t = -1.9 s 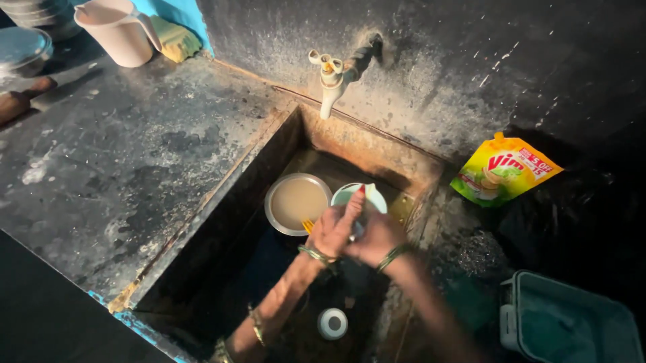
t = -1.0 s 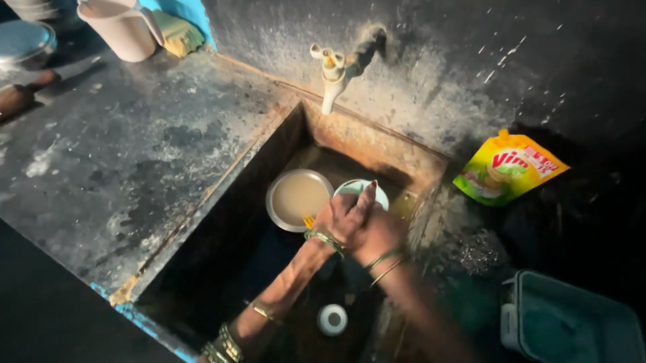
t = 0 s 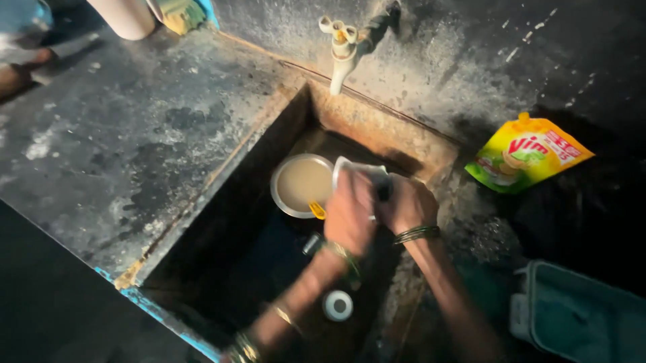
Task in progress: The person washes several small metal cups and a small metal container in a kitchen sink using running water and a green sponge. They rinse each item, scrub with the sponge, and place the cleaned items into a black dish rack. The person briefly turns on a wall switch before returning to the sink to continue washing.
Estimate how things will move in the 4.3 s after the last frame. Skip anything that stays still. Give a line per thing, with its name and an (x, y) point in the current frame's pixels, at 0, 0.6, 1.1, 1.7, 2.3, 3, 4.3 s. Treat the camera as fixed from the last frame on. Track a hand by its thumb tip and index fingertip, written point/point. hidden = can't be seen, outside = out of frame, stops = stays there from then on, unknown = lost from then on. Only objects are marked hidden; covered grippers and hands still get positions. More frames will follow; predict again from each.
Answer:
small steel cup: (359, 179) (340, 205) (296, 213) (251, 187) (216, 146) (206, 134) (206, 134)
small steel cup: (313, 244) (313, 244) (313, 244) (313, 244) (313, 244) hidden (338, 229)
green sponge scouring pad: (383, 188) (363, 220) (332, 196) (292, 167) (248, 152) (323, 190) hidden
left hand: (358, 173)/(355, 169) (325, 177)/(335, 182) (295, 194)/(316, 205) (253, 184)/(248, 167) (228, 162)/(213, 151) (313, 205)/(306, 180) (339, 219)/(340, 225)
right hand: (376, 189)/(387, 190) (359, 188)/(352, 190) (293, 232)/(291, 219) (271, 173)/(287, 160) (237, 159)/(247, 146) (323, 199)/(326, 182) (349, 237)/(339, 204)

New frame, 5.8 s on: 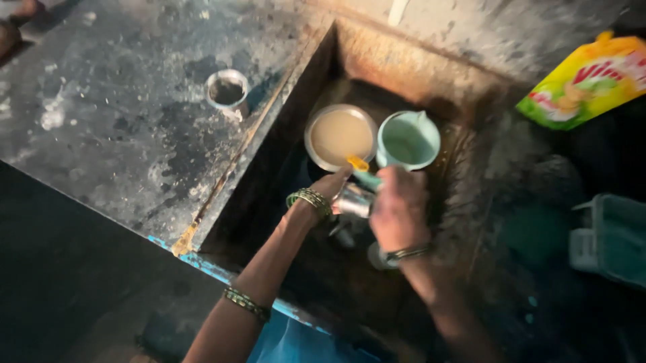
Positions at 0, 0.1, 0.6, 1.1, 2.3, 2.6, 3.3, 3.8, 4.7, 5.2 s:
small steel cup: (354, 201) (352, 199) (384, 175) (364, 203) (348, 201) (348, 204) (363, 182) (358, 196) (423, 192) (359, 143)
green sponge scouring pad: (367, 180) hidden hidden hidden (364, 204) (363, 221) (380, 199) (392, 185) (515, 275) (515, 275)
white plastic tap handle: (352, 10) (352, 10) (352, 10) (352, 10) (352, 10) (352, 10) (352, 10) (352, 10) (352, 10) (404, 25)
left hand: (353, 166)/(358, 186) (358, 154)/(367, 176) (399, 168)/(378, 167) (368, 173)/(364, 177) (356, 221)/(359, 163) (353, 169)/(355, 173) (365, 155)/(371, 150) (370, 190)/(382, 155) (434, 203)/(436, 189) (376, 137)/(353, 131)
right hand: (382, 194)/(381, 173) (365, 211)/(365, 180) (364, 199)/(374, 179) (352, 224)/(354, 210) (358, 203)/(355, 186) (374, 182)/(361, 172) (365, 169)/(349, 173) (374, 188)/(366, 183) (468, 176)/(459, 170) (362, 67)/(384, 19)

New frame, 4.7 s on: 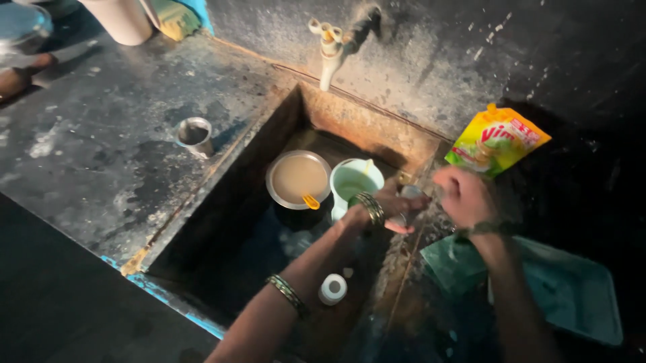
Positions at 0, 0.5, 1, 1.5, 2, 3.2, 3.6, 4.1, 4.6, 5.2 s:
small steel cup: (408, 200) (348, 156) (359, 143) (330, 158) hidden (356, 168) (360, 174) (367, 182) (365, 198) (392, 205)
white plastic tap handle: (325, 30) (368, 50) (359, 23) (434, 104) stops
left hand: (420, 212)/(422, 199) (363, 151)/(344, 147) (365, 134)/(369, 135) (332, 134)/(341, 145) (338, 140)/(346, 142) (347, 160)/(355, 165) (362, 170)/(369, 169) (366, 168)/(371, 178) (375, 184)/(379, 193) (391, 190)/(395, 195)
right hand: (446, 183)/(438, 178) (346, 89)/(362, 50) (351, 57)/(358, 72) (343, 138)/(333, 144) (333, 134)/(334, 140) (334, 165)/(334, 166) (355, 155)/(352, 161) (351, 179)/(351, 173) (343, 206)/(350, 195) (379, 194)/(389, 188)

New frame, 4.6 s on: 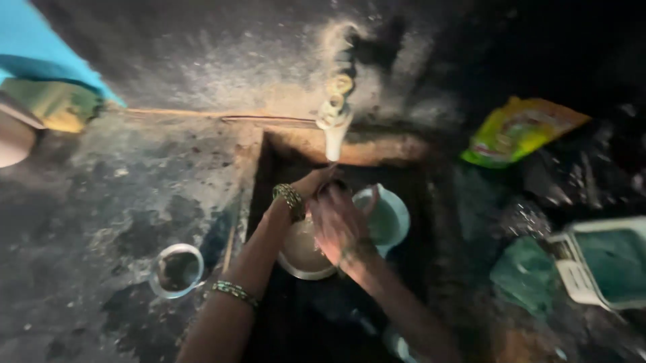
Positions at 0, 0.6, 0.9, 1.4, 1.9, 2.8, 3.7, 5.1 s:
small steel cup: (332, 192) (361, 187) (357, 188) (349, 191) (352, 191) (359, 177) (350, 180) (353, 188)
left hand: (337, 171)/(344, 179) (353, 168)/(360, 172) (350, 170)/(357, 176) (351, 178)/(355, 178) (357, 173)/(352, 165) (350, 161)/(352, 180) (351, 158)/(352, 171) (353, 178)/(356, 182)
right hand: (313, 213)/(317, 197) (346, 185)/(353, 174) (342, 174)/(339, 180) (331, 196)/(335, 187) (350, 172)/(345, 173) (342, 182)/(347, 183) (349, 171)/(348, 164) (347, 198)/(348, 185)

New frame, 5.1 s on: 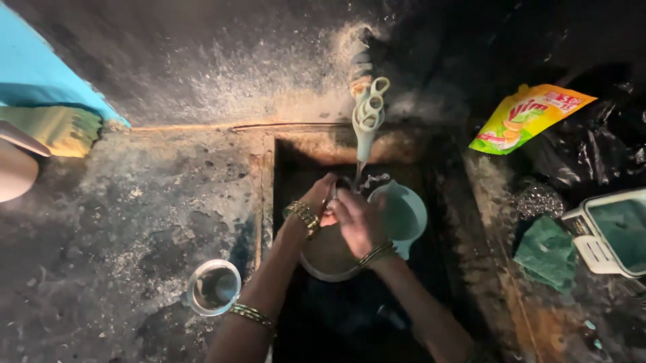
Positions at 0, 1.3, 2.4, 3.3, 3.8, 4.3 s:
small steel cup: (339, 192) (338, 191) (333, 202) (346, 210) (346, 176) (341, 182)
left hand: (339, 181)/(342, 185) (327, 170)/(338, 179) (320, 173)/(345, 188) (345, 183)/(360, 201) (359, 180)/(356, 166) (351, 188)/(338, 180)
right hand: (333, 202)/(333, 189) (330, 192)/(329, 188) (331, 183)/(337, 192) (340, 177)/(335, 177) (352, 169)/(347, 168) (341, 160)/(338, 157)

